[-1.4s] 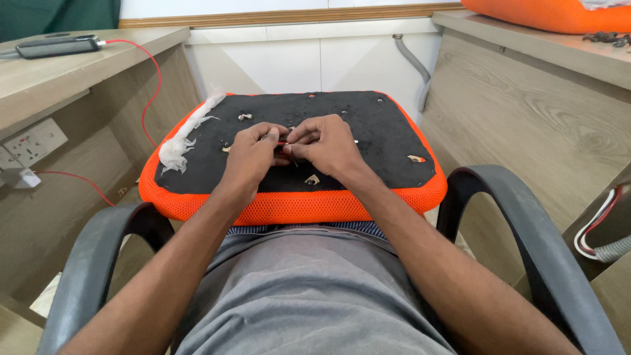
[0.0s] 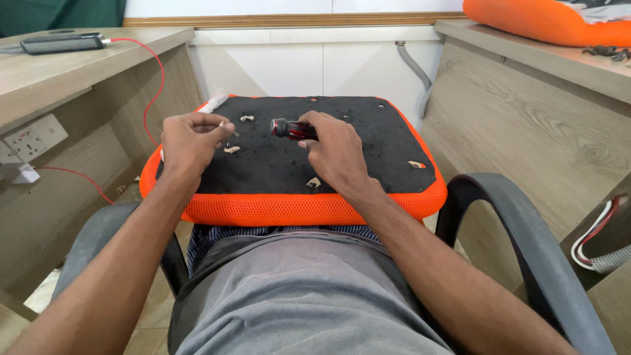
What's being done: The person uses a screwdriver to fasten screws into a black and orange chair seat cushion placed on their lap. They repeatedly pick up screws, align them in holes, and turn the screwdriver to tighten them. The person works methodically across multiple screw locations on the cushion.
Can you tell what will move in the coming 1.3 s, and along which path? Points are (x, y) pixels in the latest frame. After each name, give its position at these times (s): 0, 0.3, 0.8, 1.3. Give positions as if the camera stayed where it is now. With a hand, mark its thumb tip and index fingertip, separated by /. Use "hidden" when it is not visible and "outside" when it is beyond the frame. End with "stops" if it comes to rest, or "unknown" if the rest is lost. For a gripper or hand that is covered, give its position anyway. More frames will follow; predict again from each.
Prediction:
red and black screwdriver: (304, 131) (295, 106) (258, 73) (247, 77)
small metal screw: (229, 129) (227, 137) (232, 142) (233, 143)
left hand: (231, 127)/(228, 124) (231, 142)/(228, 134) (236, 149)/(230, 138) (237, 150)/(232, 140)
right hand: (303, 140)/(303, 124) (285, 113)/(293, 93) (247, 66)/(265, 60) (233, 67)/(252, 58)

